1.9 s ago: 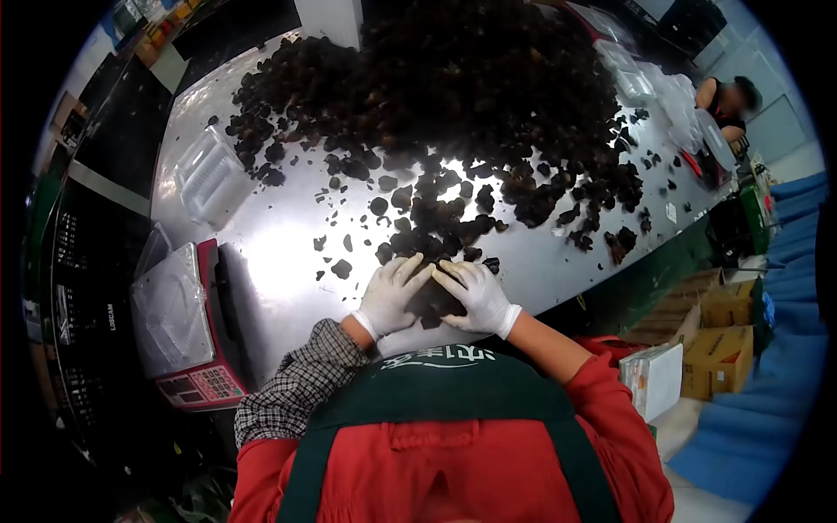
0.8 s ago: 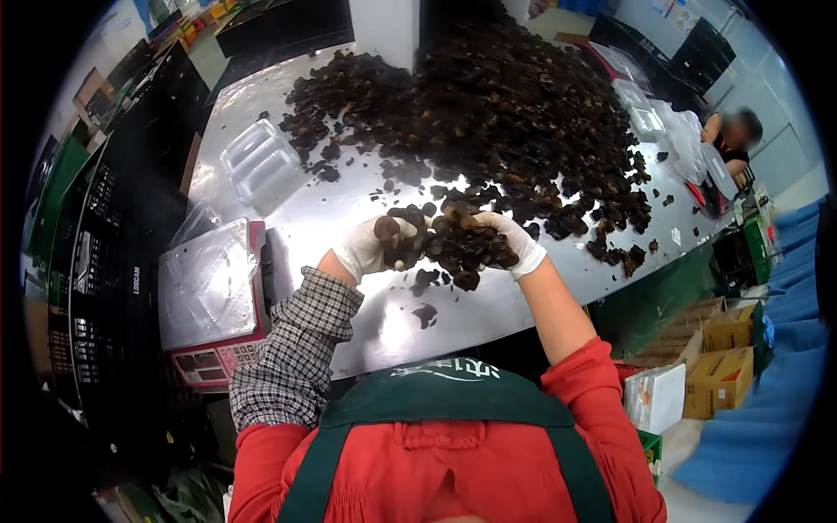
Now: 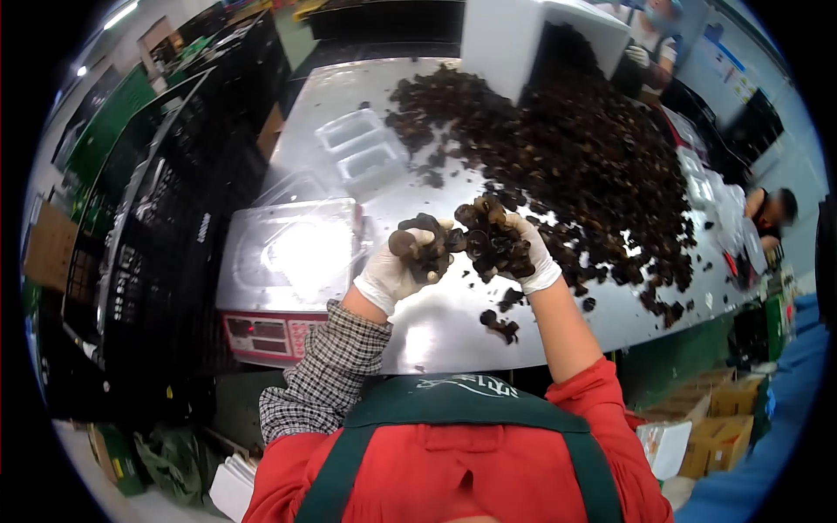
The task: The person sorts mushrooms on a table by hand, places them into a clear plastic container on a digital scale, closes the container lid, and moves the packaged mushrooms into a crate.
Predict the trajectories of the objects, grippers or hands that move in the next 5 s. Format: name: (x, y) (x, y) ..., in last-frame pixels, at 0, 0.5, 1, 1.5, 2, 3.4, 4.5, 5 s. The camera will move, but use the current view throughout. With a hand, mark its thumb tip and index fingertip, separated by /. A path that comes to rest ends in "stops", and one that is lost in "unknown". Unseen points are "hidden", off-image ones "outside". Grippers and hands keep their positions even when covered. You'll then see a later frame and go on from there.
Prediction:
double handful of dark wood ear mushrooms: (460, 243) (303, 247) (312, 249) stops
ragged brown mushroom piece: hidden hidden hidden hidden hidden (530, 305) (507, 317) (506, 322)
left hand: (427, 233)/(448, 228) (293, 247)/(291, 229) (313, 266)/(297, 222) (200, 284)/(197, 273) (243, 253)/(239, 238) (276, 219)/(280, 216) (206, 194)/(209, 188) (278, 207)/(278, 194)
right hand: (503, 208)/(470, 199) (306, 237)/(310, 216) (338, 243)/(322, 211) (540, 286)/(546, 267) (523, 299)/(534, 276) (548, 299)/(552, 283) (513, 301)/(507, 305) (520, 304)/(507, 315)

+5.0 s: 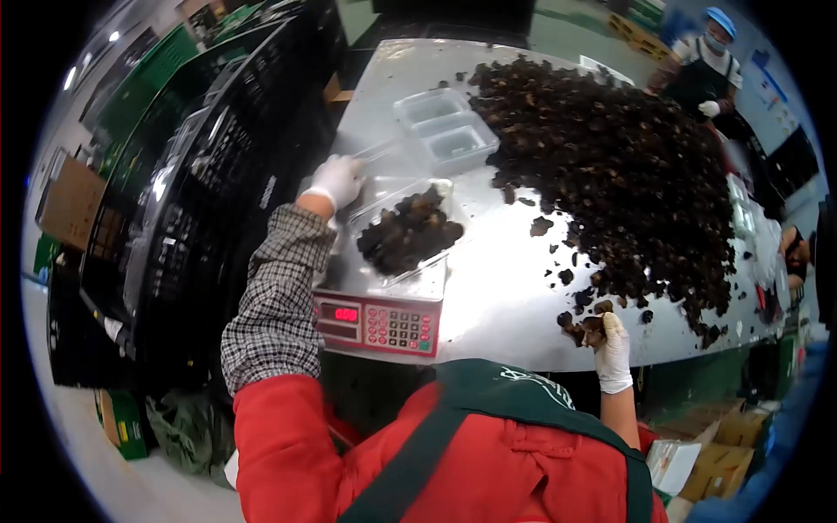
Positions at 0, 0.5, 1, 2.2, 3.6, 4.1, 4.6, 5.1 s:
ragged brown mushroom piece: (594, 327) (593, 332) (609, 317) hidden hidden hidden hidden hidden
round brown mushroom piece: hidden hidden hidden (612, 310) (643, 330) (624, 332) hidden hidden
small black mushroom piece: hidden hidden hidden (579, 328) (606, 301) (589, 321) (482, 290) (504, 314)
left hand: (361, 178)/(361, 164) (349, 164)/(352, 163) (513, 233)/(524, 219) (543, 335)/(547, 320) (603, 295)/(610, 302) (592, 316)/(601, 315) (494, 295)/(497, 271) (502, 316)/(504, 290)
right hand: (610, 312)/(595, 320) (607, 319)/(594, 323) (626, 303)/(614, 301) (678, 359)/(686, 353) (657, 324)/(637, 315) (634, 321)/(620, 318) (659, 345)/(667, 333) (514, 329)/(514, 309)

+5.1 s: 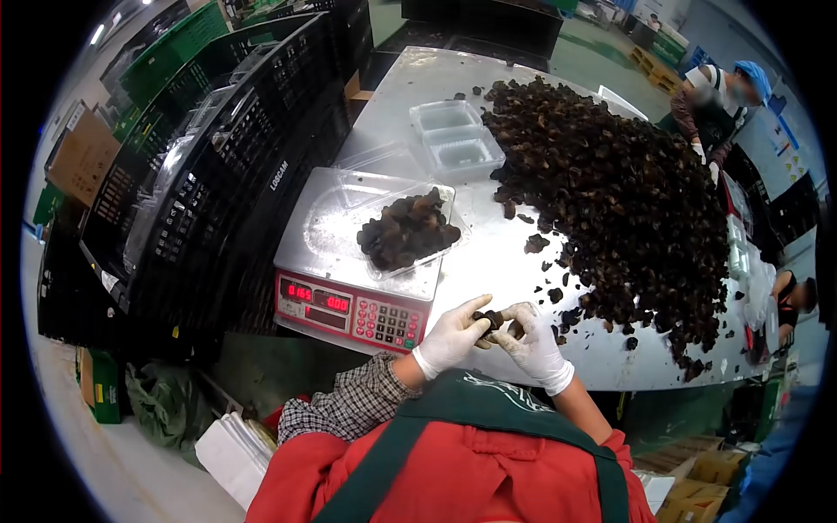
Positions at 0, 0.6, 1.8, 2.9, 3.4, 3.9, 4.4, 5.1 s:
small black mushroom piece: (490, 320) (630, 395) hidden hidden hidden hidden hidden hidden
left hand: (488, 321)/(493, 298) (525, 332)/(523, 309) (589, 276)/(597, 262) (579, 246)/(592, 238) (573, 250)/(580, 237) (544, 201)/(545, 185) (539, 207)/(540, 194) (543, 234)/(545, 217)
right hand: (498, 336)/(500, 316) (626, 404)/(631, 399) (631, 294)/(635, 276) (646, 281)/(646, 268) (622, 285)/(622, 282) (588, 262)/(587, 257) (593, 258)/(594, 249) (577, 233)/(574, 225)

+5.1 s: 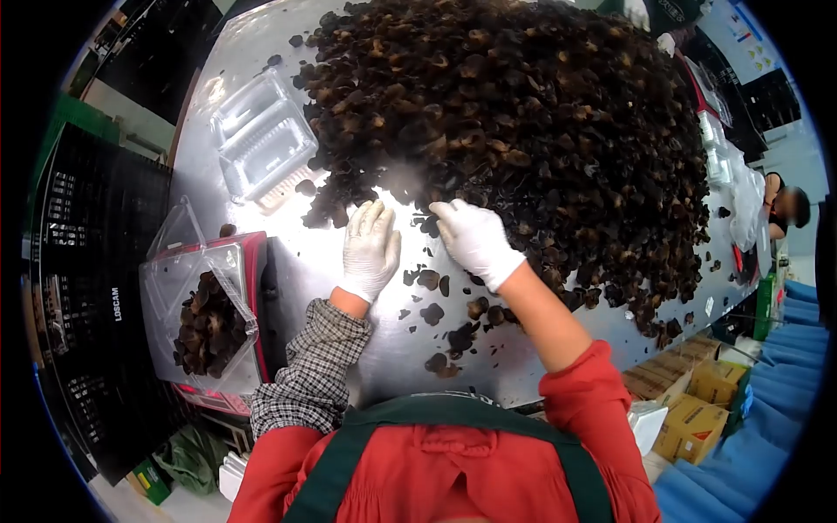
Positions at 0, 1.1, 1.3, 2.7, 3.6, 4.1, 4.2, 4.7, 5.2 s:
left hand: (395, 233)/(390, 210) (418, 221)/(420, 196) (424, 228)/(422, 198) (438, 329)/(429, 290) (437, 325)/(429, 291) unknown
right hand: (444, 221)/(437, 211) (445, 243)/(436, 225) (444, 235)/(437, 202) (530, 303)/(530, 298) (504, 305)/(509, 299) (532, 261)/(538, 236) (589, 224)/(610, 206) (611, 255)/(615, 239) (611, 289)/(611, 274)

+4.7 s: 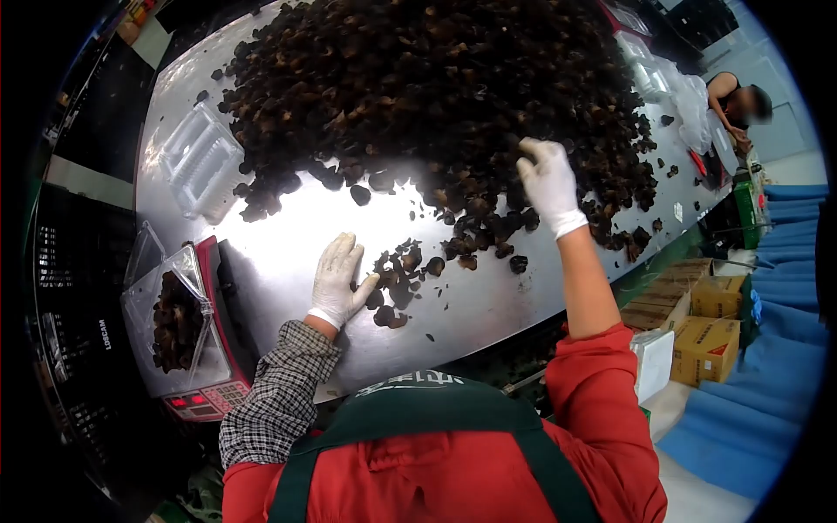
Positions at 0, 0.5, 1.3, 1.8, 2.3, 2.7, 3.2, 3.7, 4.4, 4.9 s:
small heap of mushroom scraps: (398, 281) (398, 281) (398, 281) (398, 281) (398, 281) (409, 283) (454, 278) (446, 281) (500, 302) hidden
left hand: (373, 277)/(358, 246) (372, 276)/(359, 247) (370, 276)/(359, 246) (372, 276)/(359, 246) (389, 279)/(367, 234) (435, 259)/(417, 204) (474, 294)/(475, 242) (432, 334)/(402, 275) (519, 328)/(506, 268) (505, 296)/(500, 249)
right hand: (521, 162)/(520, 146) (536, 197)/(530, 181) (529, 206)/(524, 200) (489, 174)/(482, 163) (468, 199)/(463, 181) (490, 208)/(478, 203) (505, 242)/(494, 226) (519, 248)/(505, 229) (504, 300)/(504, 280) (521, 330)/(530, 298)

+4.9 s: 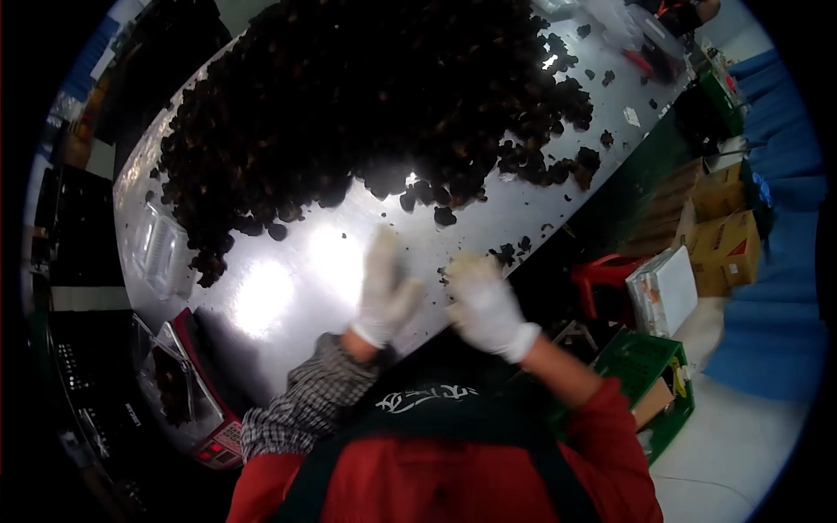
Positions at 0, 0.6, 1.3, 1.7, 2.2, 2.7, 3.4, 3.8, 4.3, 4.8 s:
dark brown mushroom piece: hidden hidden hidden hidden hidden hidden hidden (323, 222) (336, 210) hidden
left hand: (415, 279)/(391, 233) (489, 307)/(487, 250) (528, 316)/(525, 260) (348, 273)/(318, 246) (341, 281)/(319, 256) (348, 281)/(319, 257) (228, 289)/(199, 290) (256, 223)/(230, 208) (328, 233)/(320, 223) (248, 162)/(226, 151)
right hand: (457, 307)/(450, 271) (536, 262)/(547, 237) (582, 263)/(595, 237) (439, 284)/(446, 241) (505, 222)/(526, 193) (570, 218)/(592, 202) (298, 165)/(298, 122) (331, 271)/(314, 250) (327, 221)/(324, 208) (521, 190)/(527, 165)

